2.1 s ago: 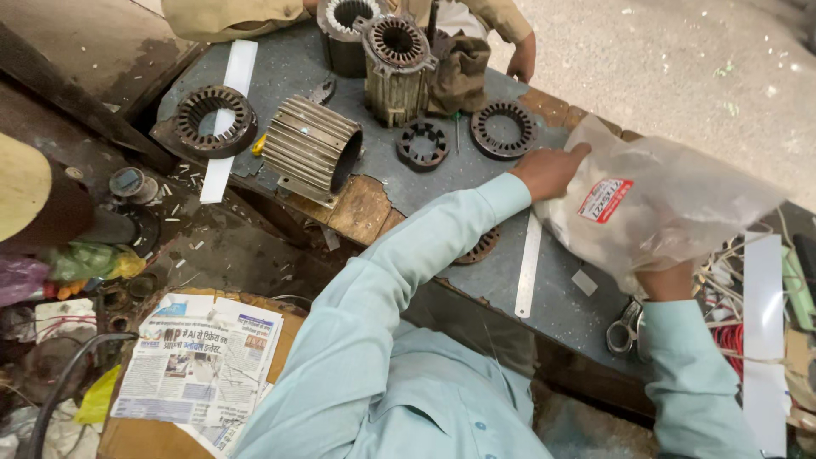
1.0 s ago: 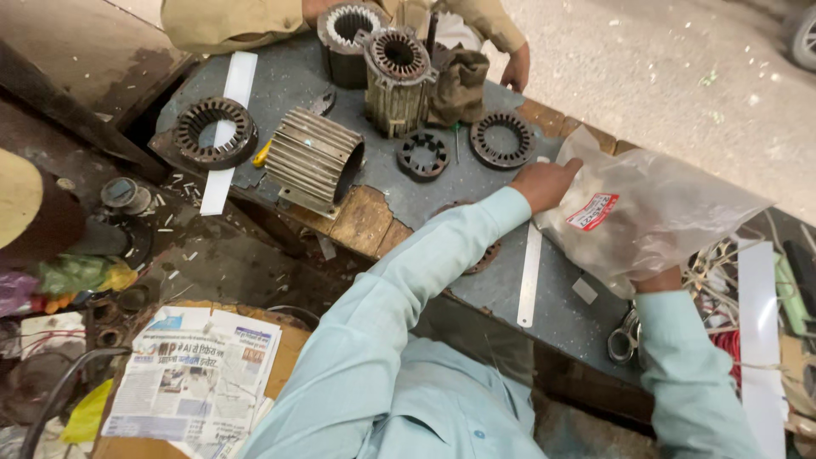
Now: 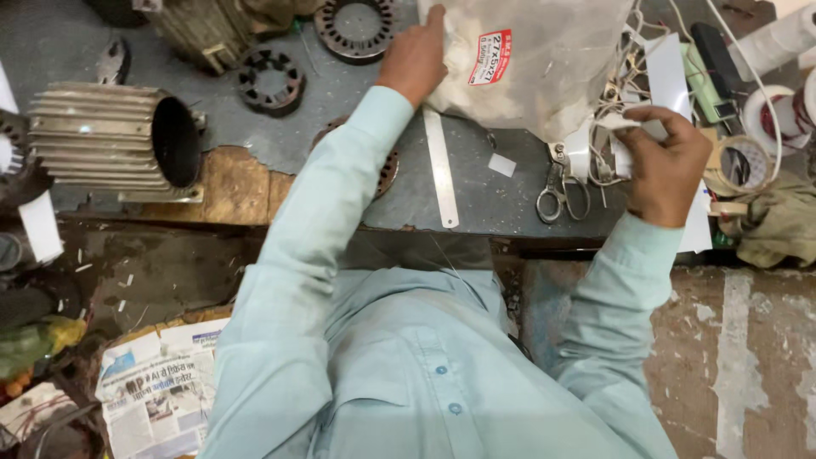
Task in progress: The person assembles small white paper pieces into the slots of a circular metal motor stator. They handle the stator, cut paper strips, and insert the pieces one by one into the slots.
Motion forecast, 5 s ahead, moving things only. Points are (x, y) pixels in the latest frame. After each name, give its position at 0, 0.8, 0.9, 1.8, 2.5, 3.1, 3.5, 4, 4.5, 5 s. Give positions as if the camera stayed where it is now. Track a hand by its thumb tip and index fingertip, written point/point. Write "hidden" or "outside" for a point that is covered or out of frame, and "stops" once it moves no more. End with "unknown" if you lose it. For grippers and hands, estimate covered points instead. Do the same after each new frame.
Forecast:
rusty slotted stator ring: (360, 158) (360, 158) (360, 158) (360, 158) (360, 158) (354, 156) (348, 167) (328, 193) (330, 191) (337, 192)
bunch of small white paper pieces: (617, 128) (453, 155) stops
small white paper piece: hidden hidden hidden (470, 194) (420, 230) (422, 221) (408, 215) (367, 202) (370, 204) hidden
left hand: (441, 61)/(437, 6) (366, 200)/(359, 172) (360, 203)/(358, 181) (409, 220)/(405, 199) (410, 231)/(413, 213) (369, 213)/(368, 177) (340, 207)/(338, 179) (307, 218)/(319, 194) (313, 218)/(324, 195) (325, 222)/(329, 197)
right hand: (622, 135)/(623, 116) (495, 152)/(486, 138) (504, 159)/(498, 146) (477, 200)/(481, 194) (435, 224)/(432, 217) (431, 229)/(429, 220) (418, 222)/(417, 216) (376, 209)/(376, 202) (375, 205)/(380, 196) (376, 212)/(376, 204)

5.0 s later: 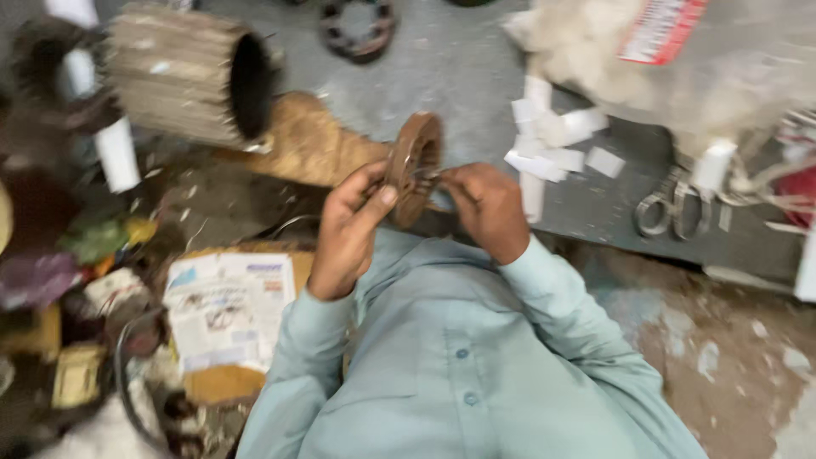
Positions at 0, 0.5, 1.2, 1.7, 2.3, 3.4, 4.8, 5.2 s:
rusty slotted stator ring: (414, 170) (434, 168) (413, 134) (411, 130) (407, 181) (409, 168) (407, 156) (424, 152)
small white paper piece: hidden hidden (476, 163) (473, 163) (444, 171) (436, 181) hidden hidden
left hand: (393, 192)/(399, 164) (420, 180)/(416, 124) (467, 169)/(467, 147) (463, 175)/(468, 152) (419, 153)/(418, 109) (414, 139)/(415, 100) (435, 147)/(441, 107) (467, 161)/(475, 121)
right hand: (447, 185)/(448, 177) (562, 175)/(569, 156) (491, 169)/(488, 153) (497, 156)/(494, 145) (454, 178)/(455, 170) (444, 174)/(449, 168) (593, 221)/(581, 226) (624, 295)/(641, 296)

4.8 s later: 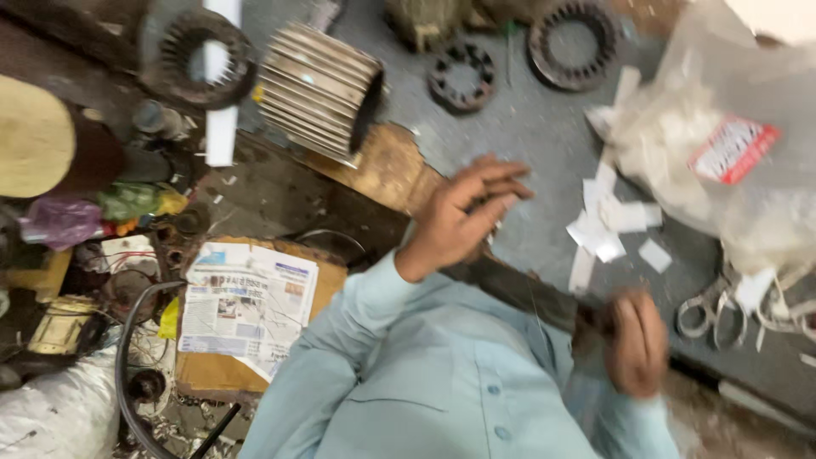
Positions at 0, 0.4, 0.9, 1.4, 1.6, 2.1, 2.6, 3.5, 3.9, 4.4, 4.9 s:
rusty slotted stator ring: (485, 204) (504, 205) (505, 210) (508, 209) (515, 191) hidden hidden (481, 208) (483, 208) (497, 196) (509, 188)
small white paper piece: hidden hidden hidden (650, 221) (652, 244) (569, 223) (558, 233) (488, 236) (491, 239) hidden hidden
left hand: (507, 202)/(522, 170) (535, 222)/(553, 190) (533, 229)/(548, 204) (542, 231)/(557, 209) (551, 238)/(564, 213) (551, 230)/(559, 215) (546, 233)/(559, 224) (506, 225)/(508, 204) (508, 229)/(509, 211) (520, 245)/(521, 227) (537, 243)/(540, 232)
right hand: (626, 307)/(612, 309) (628, 390)/(644, 396) (646, 268)/(650, 258) (654, 225)/(664, 215) (635, 234)/(646, 233) (574, 229)/(575, 213) (579, 232)/(580, 222) (498, 246)/(500, 236) (499, 242)/(502, 232) (582, 255)/(592, 247) (602, 253)/(624, 242)

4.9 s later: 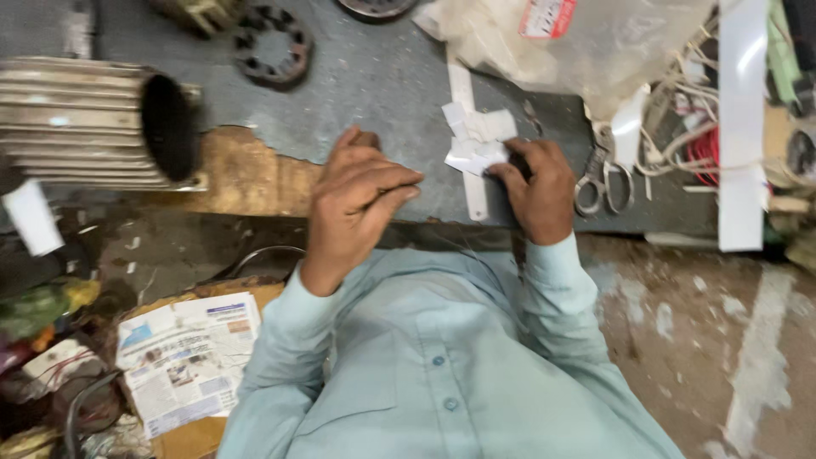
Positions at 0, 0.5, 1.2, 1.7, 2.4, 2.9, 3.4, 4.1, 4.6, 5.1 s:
rusty slotted stator ring: (366, 147) hidden hidden (362, 201) (362, 185) (364, 184) (362, 185) hidden hidden (362, 150)
small white paper piece: hidden (518, 125) (434, 158) (407, 152) (390, 170) (385, 168) (384, 175) hidden hidden hidden
small white paper piece: hidden hidden hidden hidden hidden hidden hidden hidden (447, 72) (394, 153)
left hand: (418, 191)/(414, 178) (421, 169)/(417, 142) (423, 172)/(428, 151) (396, 158)/(395, 132) (391, 145)/(396, 108) (393, 140)/(399, 109) (393, 135)/(398, 102) (399, 167)/(426, 134) (382, 156)/(407, 132) (390, 157)/(387, 141)
right hand: (499, 168)/(513, 150) (525, 135)/(531, 128) (456, 145)/(454, 135) (416, 160)/(415, 151) (397, 172)/(398, 165) (391, 175)/(393, 158) (395, 171)/(394, 162) (387, 222)/(382, 192) (441, 109)/(441, 101) (408, 164)/(405, 152)

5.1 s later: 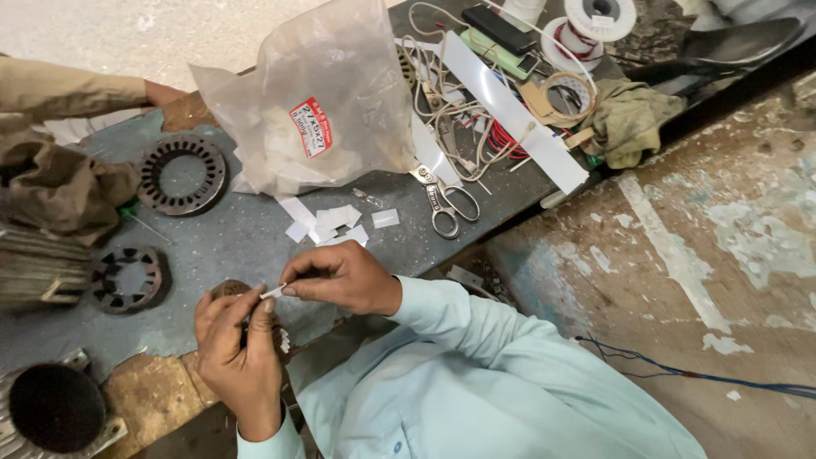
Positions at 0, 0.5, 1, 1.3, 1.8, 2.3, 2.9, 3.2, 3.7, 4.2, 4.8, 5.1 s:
rusty slotted stator ring: (242, 310) (240, 307) (239, 324) (242, 320) (241, 319) (228, 291) (232, 287) (233, 290) (235, 296) (237, 301) (239, 320) (242, 321)
small white paper piece: (273, 293) (283, 297) (289, 303) (292, 315) (291, 310) hidden hidden hidden hidden hidden hidden hidden
small white paper piece: (297, 231) (297, 231) (297, 231) (297, 231) (297, 231) (291, 235) (308, 341) (289, 283) (291, 285) (263, 309) (275, 330) (273, 334)
left hand: (270, 299)/(260, 289) (279, 311)/(268, 292) (257, 310)/(238, 291) (263, 310)/(246, 291) (262, 309)/(247, 291) (283, 293)/(266, 275) (294, 290)/(274, 268) (302, 279)/(283, 265) (303, 285)/(291, 267) (284, 305)/(267, 288) (266, 322)/(247, 304) (266, 320)/(247, 302)
right hand: (292, 293)/(285, 285) (296, 281)/(289, 278) (300, 301)/(296, 297) (301, 312)/(291, 298) (305, 306)/(297, 297) (314, 226)/(309, 225) (347, 337)/(339, 330) (325, 259)/(318, 249) (326, 247)/(319, 241) (315, 285)/(311, 279) (301, 314)/(298, 301) (309, 315)/(302, 310)

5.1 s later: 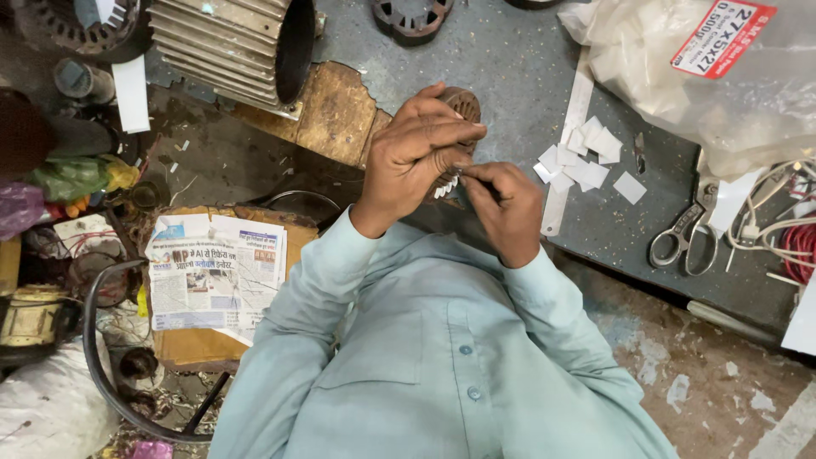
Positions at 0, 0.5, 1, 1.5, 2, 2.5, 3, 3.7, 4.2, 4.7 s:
rusty slotted stator ring: (455, 138) (464, 128) hidden hidden hidden (467, 105) (450, 154) (448, 153) hidden hidden
small white paper piece: hidden hidden (626, 168) (549, 152) (557, 154) (502, 147) (466, 155) hidden hidden hidden
left hand: (471, 159)/(477, 129) (479, 177)/(485, 150) (538, 184)/(546, 140) (530, 154)/(545, 132) (537, 167)/(559, 150) (499, 158)/(503, 140) (489, 133)/(497, 109) (501, 127)/(512, 102) (495, 166)/(554, 138) (535, 152)/(560, 142)
right hand: (470, 182)/(470, 172) (578, 180)/(587, 164) (627, 178)/(635, 182) (552, 164)/(561, 149) (573, 149)/(580, 143) (512, 165)/(515, 157) (475, 164)/(477, 156) (457, 192)/(469, 154) (546, 176)/(560, 144) (580, 146)/(588, 134)

